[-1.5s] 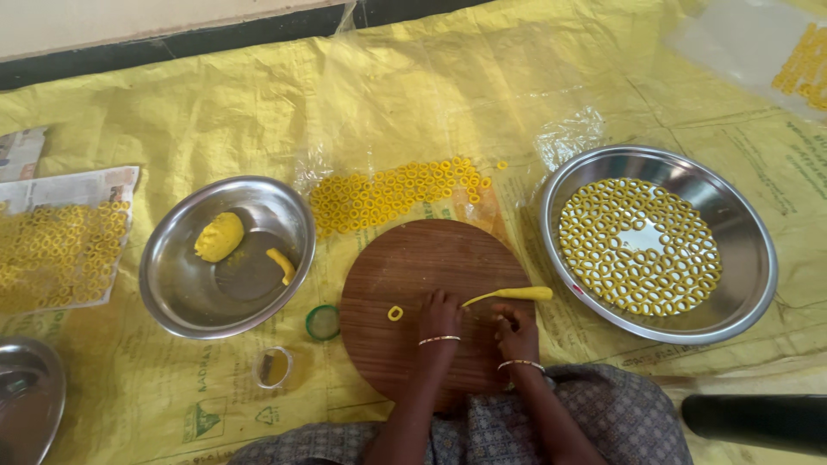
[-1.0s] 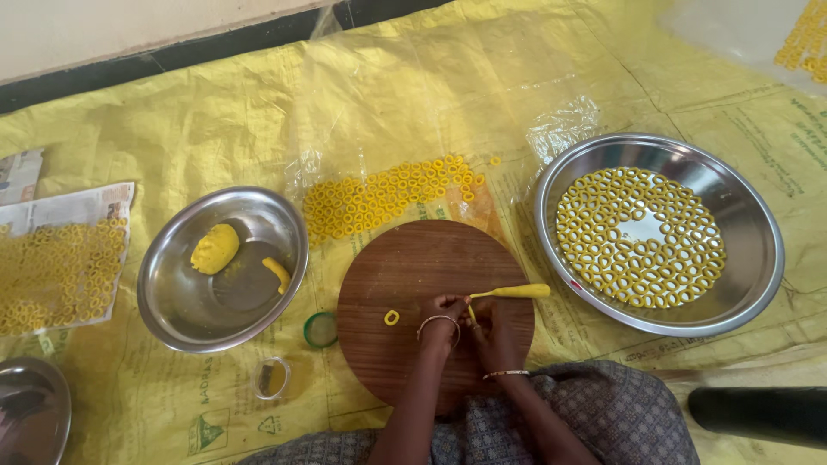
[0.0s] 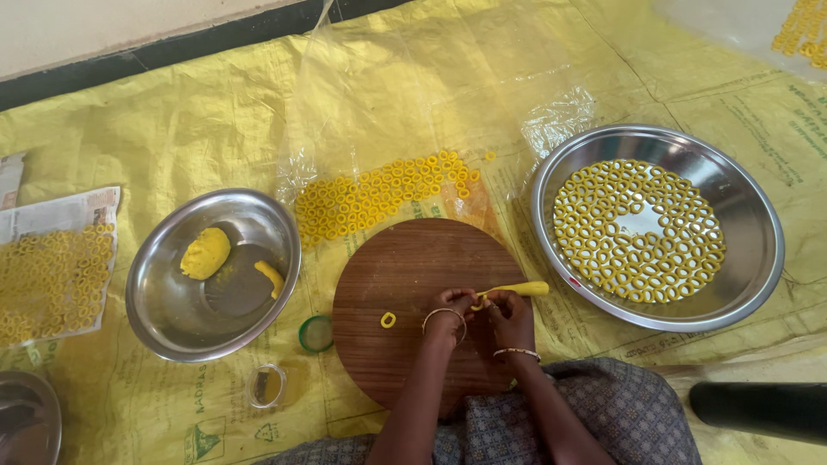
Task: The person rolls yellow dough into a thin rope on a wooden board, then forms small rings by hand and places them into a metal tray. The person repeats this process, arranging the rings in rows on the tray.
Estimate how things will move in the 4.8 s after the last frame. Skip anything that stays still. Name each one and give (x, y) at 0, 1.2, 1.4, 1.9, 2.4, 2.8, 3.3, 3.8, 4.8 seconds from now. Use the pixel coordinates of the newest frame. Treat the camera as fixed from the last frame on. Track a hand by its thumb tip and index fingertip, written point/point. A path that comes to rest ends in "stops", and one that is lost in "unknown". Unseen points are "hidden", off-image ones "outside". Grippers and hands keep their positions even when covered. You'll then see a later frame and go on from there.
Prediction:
yellow dough rope: (517, 289) (523, 288) (520, 289) (521, 288) (518, 290) (498, 298) (511, 296) (458, 330) (451, 338)
small yellow dough ring: hidden (474, 306) (465, 298) (464, 299) (449, 306) (414, 321) (389, 331) (396, 323) (425, 322)
left hand: (474, 294)/(472, 292) (475, 298)/(474, 298) (471, 299)/(466, 293) (466, 301)/(461, 295) (447, 300)/(450, 294) (410, 316)/(416, 306) (383, 323)/(387, 318) (392, 313)/(395, 309) (419, 321)/(421, 315)
right hand: (486, 301)/(489, 296) (489, 303)/(485, 290) (480, 307)/(471, 289) (480, 310)/(469, 295) (479, 309)/(467, 294) (510, 306)/(499, 279) (533, 304)/(529, 282) (479, 334)/(463, 316) (433, 324)/(431, 313)

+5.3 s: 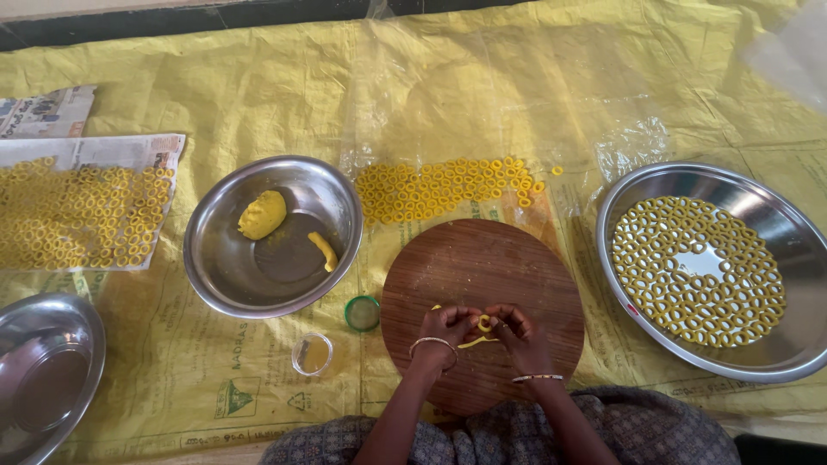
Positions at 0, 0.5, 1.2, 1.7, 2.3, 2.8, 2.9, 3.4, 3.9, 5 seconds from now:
small yellow dough ring: (485, 323) (480, 316) (483, 319) (508, 304) (540, 299) (611, 234) (640, 237) (748, 265) (721, 261) (700, 274)
round steel tray of dough rings: (721, 271) (721, 271) (721, 271) (721, 271) (721, 271) (721, 271) (721, 271) (717, 250) (710, 267) (691, 270)
left hand: (478, 316)/(480, 313) (477, 313)/(471, 296) (479, 316)/(477, 310) (477, 311)/(471, 298) (420, 302)/(420, 290) (445, 306)/(444, 299) (452, 305)/(454, 295) (615, 274)/(572, 245) (604, 315)/(571, 275) (519, 296)/(509, 274)
right hand: (494, 320)/(488, 311) (498, 314)/(486, 310) (494, 318)/(487, 316) (513, 307)/(517, 300) (547, 303)/(549, 298) (615, 239)/(619, 234) (642, 240)/(645, 237) (749, 263)/(747, 263) (719, 257)/(719, 257) (687, 263)/(691, 264)

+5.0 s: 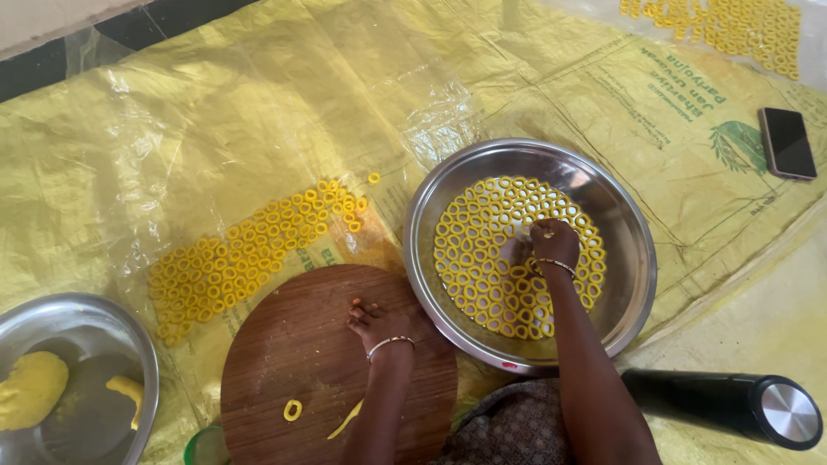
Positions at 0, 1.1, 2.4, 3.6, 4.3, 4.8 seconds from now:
small yellow dough ring: (292, 411) (292, 411) (292, 411) (354, 354) (530, 248) (549, 246)
small yellow dough ring: (547, 234) (529, 233) hidden hidden hidden hidden
left hand: (390, 325)/(373, 305) (388, 325)/(377, 312) (391, 326)/(375, 301) (352, 352)/(346, 347) (344, 357)/(341, 347) (353, 353)/(351, 359)
right hand: (532, 227)/(537, 225) (528, 231)/(532, 228) (531, 232)/(529, 227) (379, 349)/(375, 329) (522, 238)/(519, 232) (535, 243)/(538, 238)

